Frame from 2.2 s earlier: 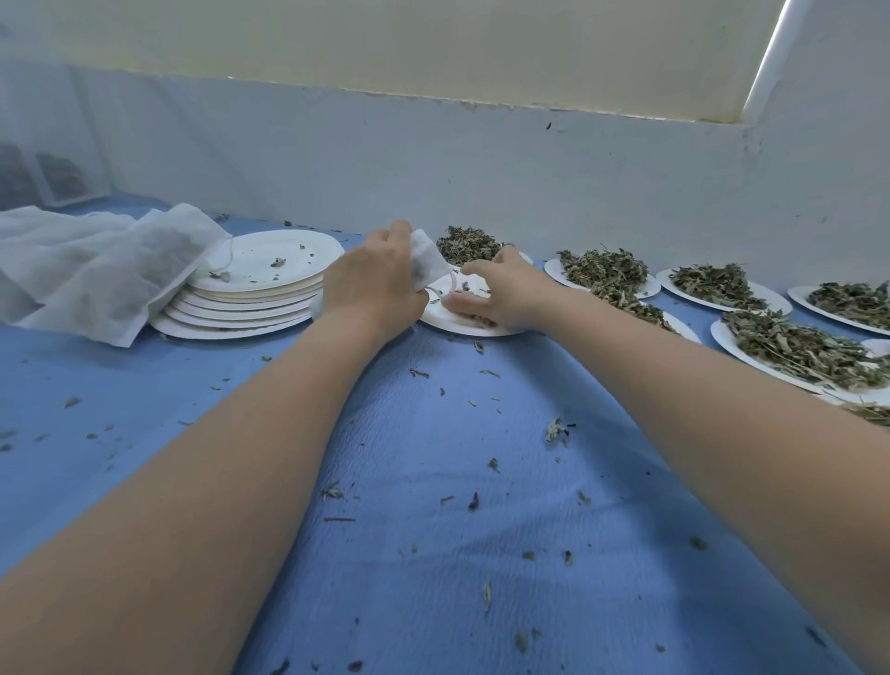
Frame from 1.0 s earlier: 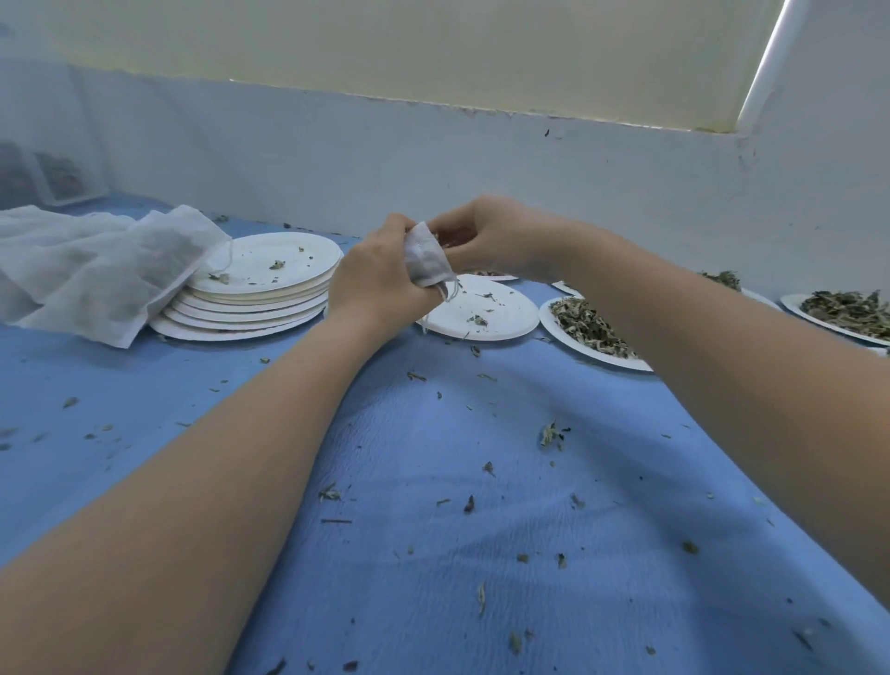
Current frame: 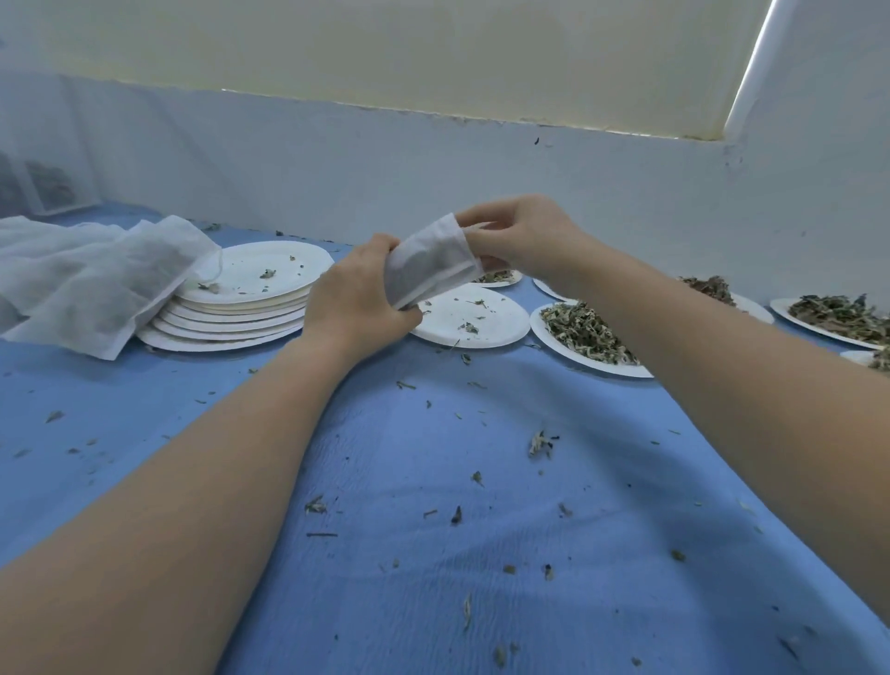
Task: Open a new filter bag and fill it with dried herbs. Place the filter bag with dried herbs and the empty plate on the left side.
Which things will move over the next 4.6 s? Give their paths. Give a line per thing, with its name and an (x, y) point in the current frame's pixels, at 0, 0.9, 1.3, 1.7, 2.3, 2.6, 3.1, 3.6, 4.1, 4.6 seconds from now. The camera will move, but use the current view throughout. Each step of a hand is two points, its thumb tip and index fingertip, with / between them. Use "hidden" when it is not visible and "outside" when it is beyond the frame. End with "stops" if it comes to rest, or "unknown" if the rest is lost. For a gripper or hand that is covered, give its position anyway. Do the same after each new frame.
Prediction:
white filter bag: (427, 264) (349, 227) (161, 215) (60, 252) (81, 295) stops
white paper plate: (469, 317) (426, 266) (262, 253) (229, 263) (246, 267) stops
white paper plate: (595, 344) (595, 344) (595, 344) (595, 344) (595, 344) (595, 344) (602, 337) (660, 349) outside outside
pile of dried herbs: (588, 334) (588, 334) (588, 334) (588, 334) (588, 334) (588, 334) (641, 323) (830, 338) hidden hidden
left hand: (416, 305)/(397, 252) (357, 265)/(317, 247) (163, 249)/(100, 237) (87, 294)/outside (262, 274)/(270, 231) (513, 337)/(489, 313) (542, 325)/(521, 312) (551, 349)/(545, 305) outside/(526, 608) unknown
right hand: (458, 244)/(441, 235) (388, 304)/(464, 273) (228, 293)/(335, 254) (173, 286)/(287, 256) (267, 263)/(318, 227) (520, 335)/(558, 293) (583, 371)/(650, 317) (641, 411)/(722, 302) outside/(864, 629) unknown

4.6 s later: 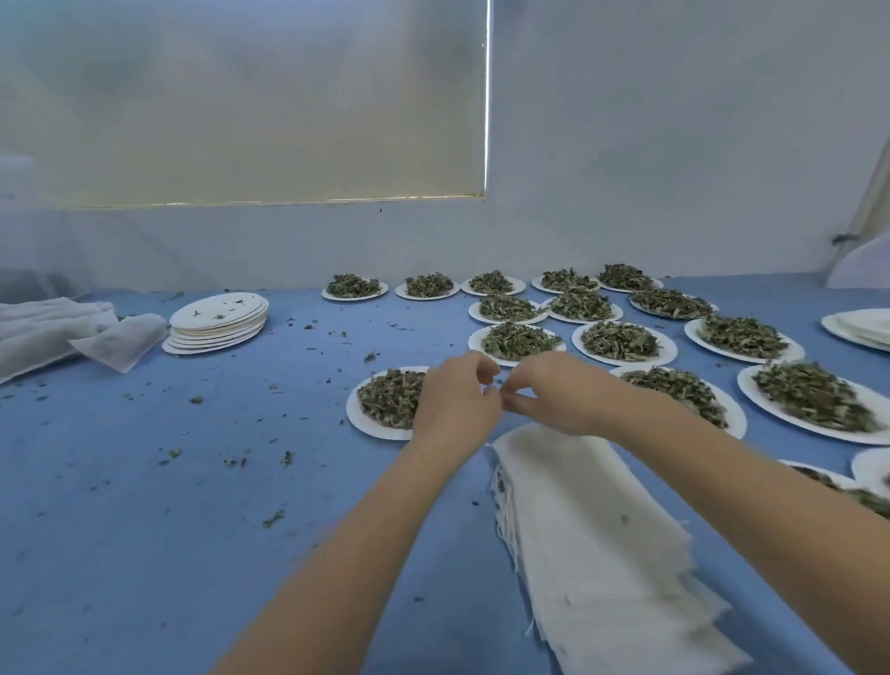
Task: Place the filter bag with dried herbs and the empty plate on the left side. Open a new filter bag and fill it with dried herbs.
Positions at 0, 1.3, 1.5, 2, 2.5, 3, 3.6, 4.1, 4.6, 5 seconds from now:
white filter bag: (591, 515) (421, 409) (408, 406) (392, 367) (417, 372) (344, 380) (364, 405) (374, 396) (386, 394) (388, 390)
pile of dried herbs: (392, 397) (392, 397) (392, 397) (392, 397) (392, 397) (392, 397) (399, 392) (396, 378) (395, 386) (393, 389)
left hand: (481, 382)/(494, 365) (429, 301)/(441, 315) (416, 293)/(422, 302) (415, 291)/(422, 298) (419, 427)/(419, 322) (351, 377)/(331, 335) (365, 396)/(363, 361) (378, 392)/(368, 352) (392, 390)/(375, 345) (394, 388)/(380, 345)
right hand: (493, 395)/(495, 401) (429, 329)/(453, 337) (409, 322)/(437, 343) (399, 356)/(390, 355) (427, 349)/(409, 337) (413, 326)/(400, 329) (399, 382)/(395, 381) (397, 347)/(389, 344) (380, 369)/(389, 339) (380, 368)/(379, 336)

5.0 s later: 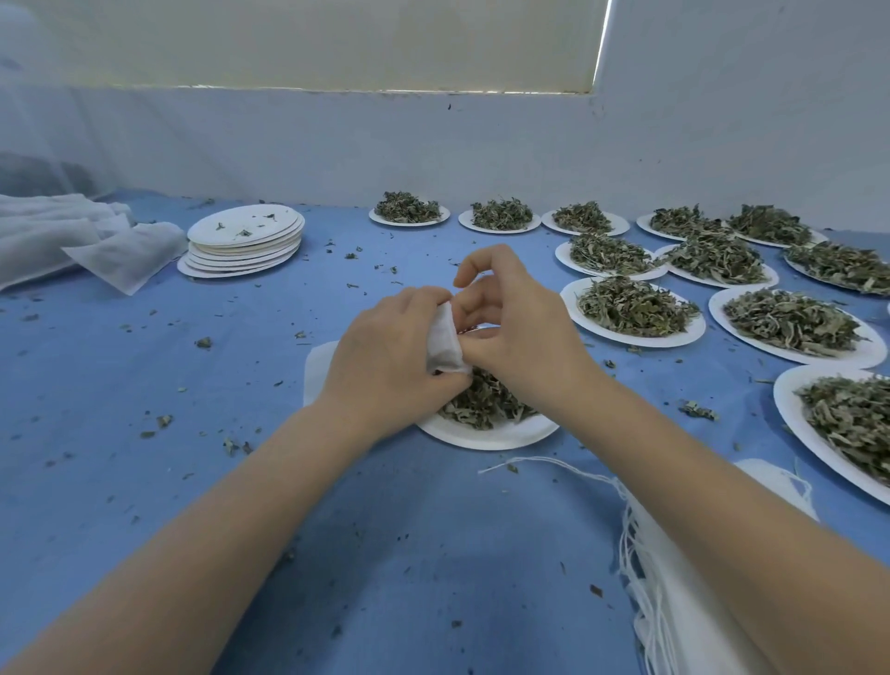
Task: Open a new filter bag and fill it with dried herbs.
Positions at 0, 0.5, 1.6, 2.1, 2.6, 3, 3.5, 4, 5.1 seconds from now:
white filter bag: (441, 344) (406, 340) (392, 343) (422, 353) (428, 357) (412, 350) (417, 350) (429, 356) (427, 343)
pile of dried herbs: (484, 395) (477, 380) (453, 386) (475, 400) (479, 409) (476, 384) (465, 370) (464, 382) (462, 385)
left hand: (464, 364)/(448, 298) (428, 361)/(415, 312) (410, 366)/(405, 311) (443, 378)/(437, 312) (454, 379)/(446, 310) (433, 371)/(427, 311) (442, 372)/(430, 307) (457, 380)/(447, 317) (457, 361)/(446, 307)
right hand: (448, 336)/(456, 290) (444, 388)/(451, 338) (449, 371)/(452, 367) (437, 354)/(423, 343) (436, 360)/(423, 341) (492, 411)/(496, 354) (496, 331)/(479, 301) (462, 350)/(439, 328) (455, 335)/(439, 303)

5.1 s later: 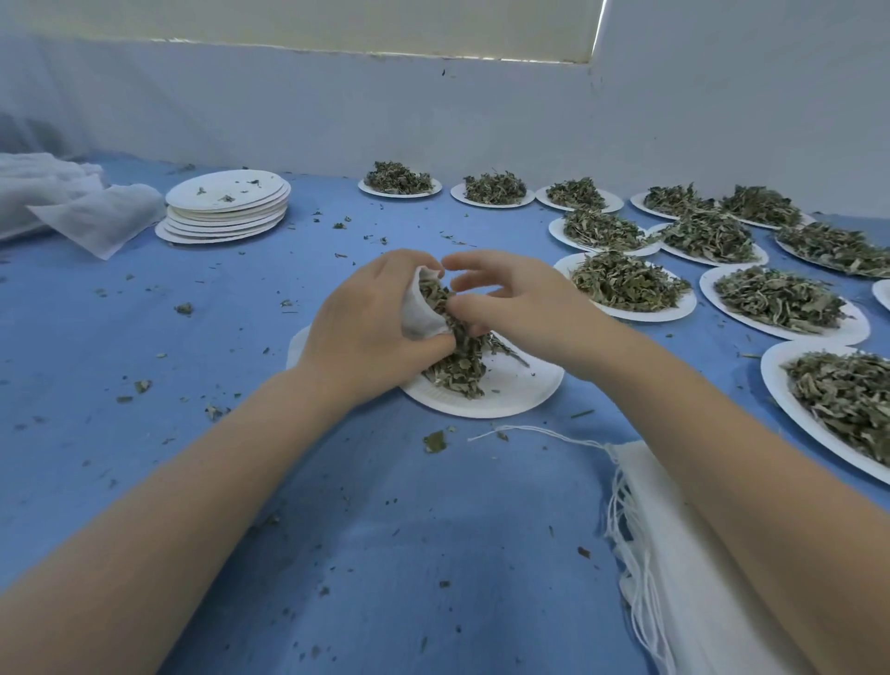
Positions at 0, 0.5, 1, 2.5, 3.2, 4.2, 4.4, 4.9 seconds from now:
white filter bag: (417, 310) (428, 317) (401, 303) (419, 332) (393, 307) (402, 325) (416, 326) (425, 314)
pile of dried herbs: (456, 341) (461, 367) (453, 350) (465, 359) (445, 345) (447, 350) (454, 355) (457, 369)
left hand: (448, 329)/(437, 274) (451, 342)/(443, 280) (423, 331)/(414, 251) (445, 355)/(429, 305) (413, 322)/(396, 277) (416, 347)/(400, 281) (432, 349)/(413, 282) (451, 335)/(430, 272)
right hand: (447, 302)/(431, 268) (436, 309)/(435, 273) (453, 312)/(453, 285) (432, 327)/(426, 312) (459, 315)/(426, 287) (453, 312)/(444, 298) (450, 319)/(440, 312) (433, 315)/(412, 308)

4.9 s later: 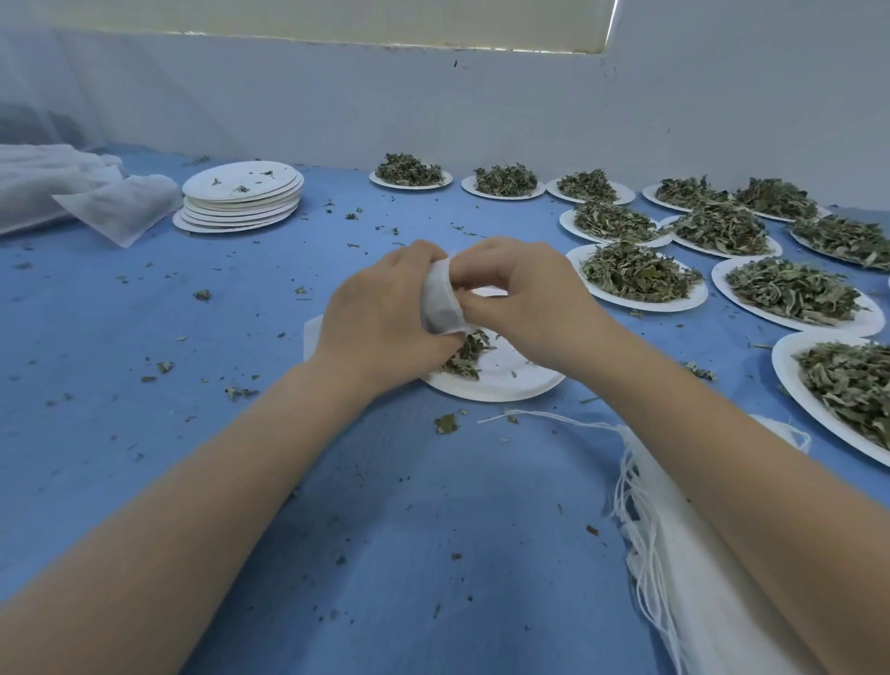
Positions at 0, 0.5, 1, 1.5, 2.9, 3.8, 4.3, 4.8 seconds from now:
white filter bag: (438, 299) (441, 298) (395, 286) (397, 295) (421, 297) (378, 285) (385, 294) (411, 301)
pile of dried herbs: (467, 352) (467, 352) (448, 338) (453, 340) (450, 348) (463, 342) (463, 346) (467, 292)
left hand: (463, 321)/(442, 259) (461, 333)/(448, 249) (397, 320)/(379, 251) (402, 329)/(383, 266) (445, 317)/(428, 270) (378, 310)/(369, 263) (386, 318)/(377, 272) (412, 329)/(407, 276)
right hand: (446, 300)/(426, 293) (449, 296)/(429, 308) (430, 364)/(433, 323) (453, 358)/(450, 325) (440, 306)/(424, 315) (434, 357)/(418, 328) (441, 342)/(431, 338) (446, 294)/(435, 298)

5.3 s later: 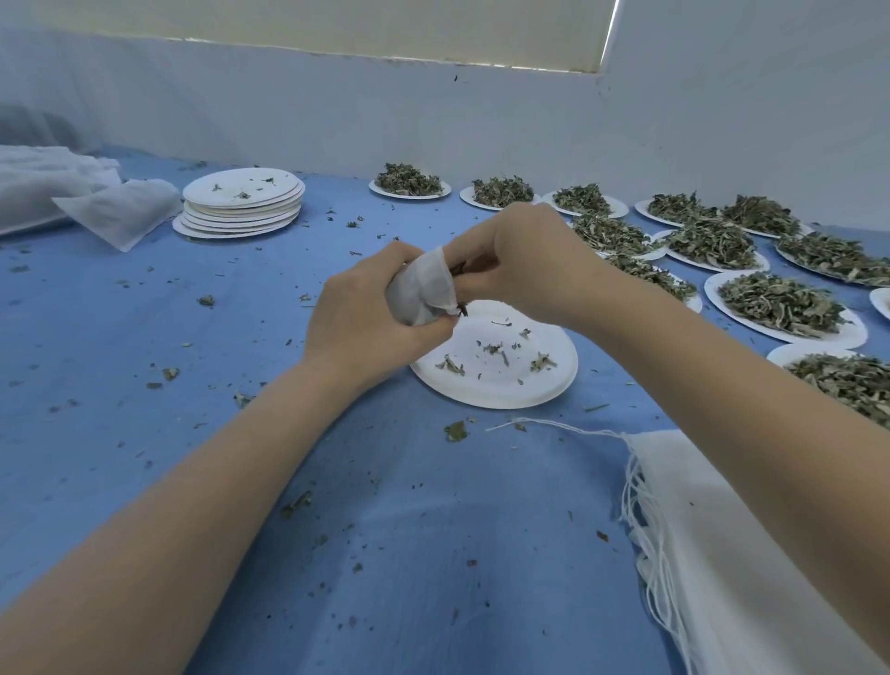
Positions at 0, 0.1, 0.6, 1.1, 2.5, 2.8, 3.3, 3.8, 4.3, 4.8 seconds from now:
white filter bag: (419, 291) (416, 284) (431, 297) (435, 294) (411, 305) (412, 308) (413, 309) (418, 315) (416, 314) (399, 304)
left hand: (456, 311)/(434, 273) (454, 309)/(430, 268) (453, 324)/(436, 277) (461, 318)/(430, 291) (419, 317)/(417, 275) (420, 318)/(419, 277) (420, 317)/(420, 278) (425, 326)/(425, 281) (420, 324)/(422, 284) (413, 332)/(397, 266)
right hand: (437, 288)/(411, 278) (433, 286)/(408, 269) (460, 283)/(428, 267) (442, 292)/(425, 272) (531, 327)/(485, 348) (519, 336)/(497, 323) (550, 326)/(482, 330) (560, 321)/(517, 317) (540, 342)/(481, 363) (504, 373)/(480, 374)

